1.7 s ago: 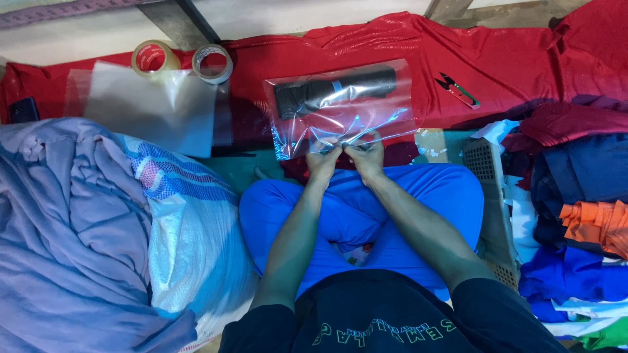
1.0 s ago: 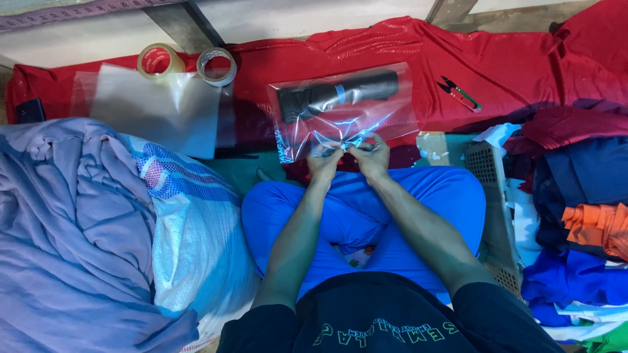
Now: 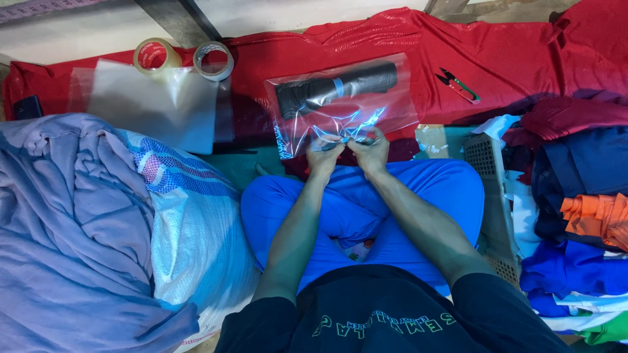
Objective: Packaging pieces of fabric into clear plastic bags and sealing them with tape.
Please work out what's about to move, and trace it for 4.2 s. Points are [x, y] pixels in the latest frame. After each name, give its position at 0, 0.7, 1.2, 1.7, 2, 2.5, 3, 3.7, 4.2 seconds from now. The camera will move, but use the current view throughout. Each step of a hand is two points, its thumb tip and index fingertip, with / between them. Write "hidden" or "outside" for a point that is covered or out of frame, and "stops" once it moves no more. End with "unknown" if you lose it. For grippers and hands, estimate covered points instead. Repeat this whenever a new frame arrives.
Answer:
right hand: [348, 139]/[359, 130] [346, 143]/[357, 132] [345, 142]/[356, 133] [346, 141]/[356, 133] [349, 140]/[358, 132] [354, 154]/[350, 149] [346, 144]/[347, 136] stops

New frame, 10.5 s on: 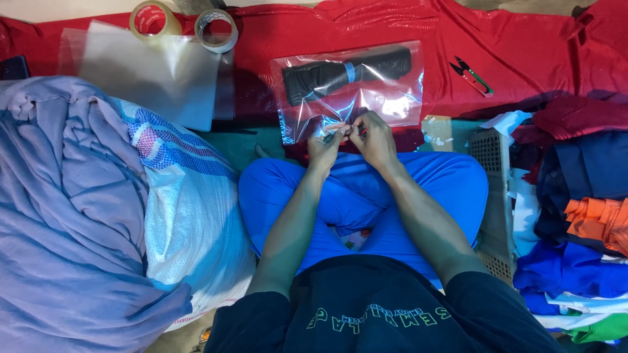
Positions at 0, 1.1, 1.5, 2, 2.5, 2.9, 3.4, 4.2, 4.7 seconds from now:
clear plastic bag with black fabric roll: [348, 87] [349, 89] [349, 87] [349, 94] [349, 101] [347, 109] [359, 39] [381, 46] [381, 68]
left hand: [343, 129]/[345, 125] [347, 133]/[344, 128] [329, 126]/[334, 125] [325, 130]/[342, 124] [296, 131]/[307, 124] [282, 131]/[295, 121] [260, 70]/[283, 55] [305, 106]/[310, 94] [302, 91]/[304, 87]
right hand: [354, 128]/[355, 126] [381, 121]/[376, 116] [467, 130]/[470, 119] [423, 116]/[427, 115] [421, 121]/[423, 119] [421, 125]/[428, 120] outside outside [493, 23]/[495, 15]

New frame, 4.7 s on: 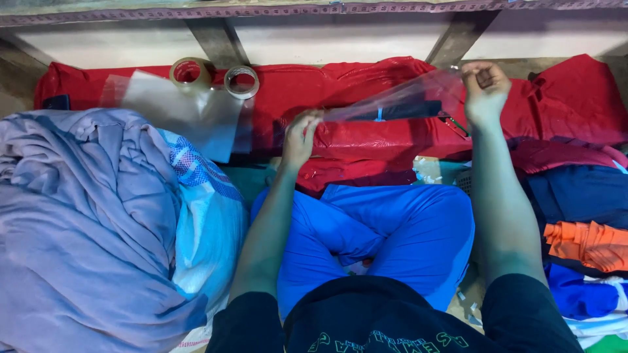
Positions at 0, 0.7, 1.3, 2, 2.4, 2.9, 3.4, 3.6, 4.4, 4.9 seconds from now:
clear plastic bag with black fabric roll: [383, 106] [361, 124] [357, 129] [361, 121] [358, 120] stops
left hand: [318, 123]/[320, 120] [303, 140]/[307, 140] [302, 140]/[308, 144] [308, 111]/[311, 120] [303, 107]/[305, 116] [302, 109]/[302, 120] [299, 106]/[290, 106] [297, 108]/[286, 103] [334, 124]/[330, 109] [337, 120]/[336, 119]
right hand: [468, 75]/[469, 69] [430, 124]/[433, 123] [414, 149]/[415, 144] [418, 128]/[417, 132] [415, 112]/[411, 113] [411, 108]/[407, 114] [412, 108]/[408, 115] [412, 109]/[409, 114] [416, 108]/[414, 112] [418, 110]/[417, 111]

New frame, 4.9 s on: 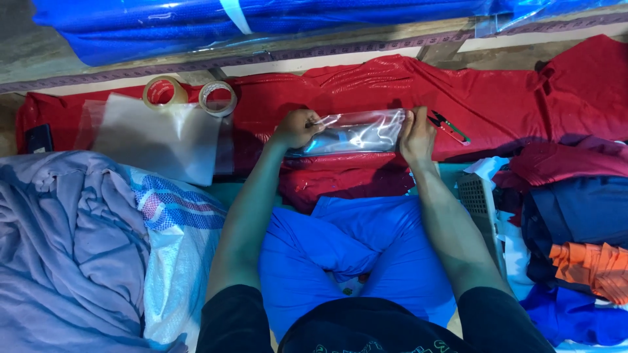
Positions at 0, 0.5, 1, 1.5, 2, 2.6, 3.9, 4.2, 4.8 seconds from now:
clear plastic bag with black fabric roll: [343, 132] [338, 120] [340, 138] [338, 145] [339, 144] [338, 142] [341, 137] stops
left hand: [322, 129]/[321, 126] [318, 117]/[316, 117] [324, 143]/[322, 146] [319, 158]/[325, 151] [322, 161]/[320, 161] [321, 151]/[313, 148] [304, 155]/[299, 155] [304, 155]/[299, 154] [320, 167]/[338, 147]
right hand: [411, 113]/[409, 114] [402, 123]/[402, 122] [353, 148]/[352, 134] [351, 159]/[355, 156] [354, 158]/[356, 161] [353, 151]/[352, 150] [357, 153]/[360, 146] [349, 151]/[358, 137] [351, 152]/[360, 133]

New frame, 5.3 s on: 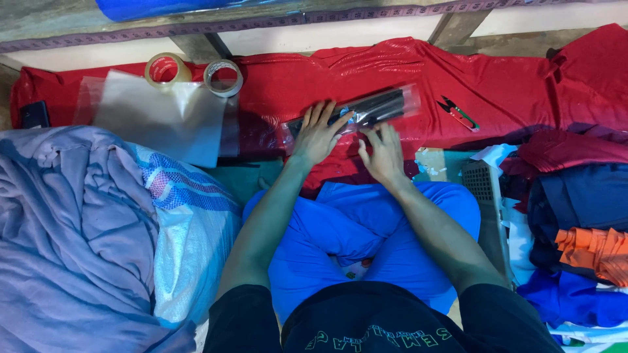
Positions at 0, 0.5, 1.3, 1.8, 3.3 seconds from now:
clear plastic bag with black fabric roll: [349, 115] [364, 138] [376, 140] [369, 148] [367, 177]
left hand: [338, 135]/[352, 112] [349, 165]/[357, 134] [349, 190]/[333, 142] [317, 165]/[324, 180] [282, 167]/[288, 164]
right hand: [361, 141]/[362, 131] [363, 143]/[360, 148] [343, 160]/[361, 145] [343, 179]/[355, 148] [452, 168]/[451, 163]

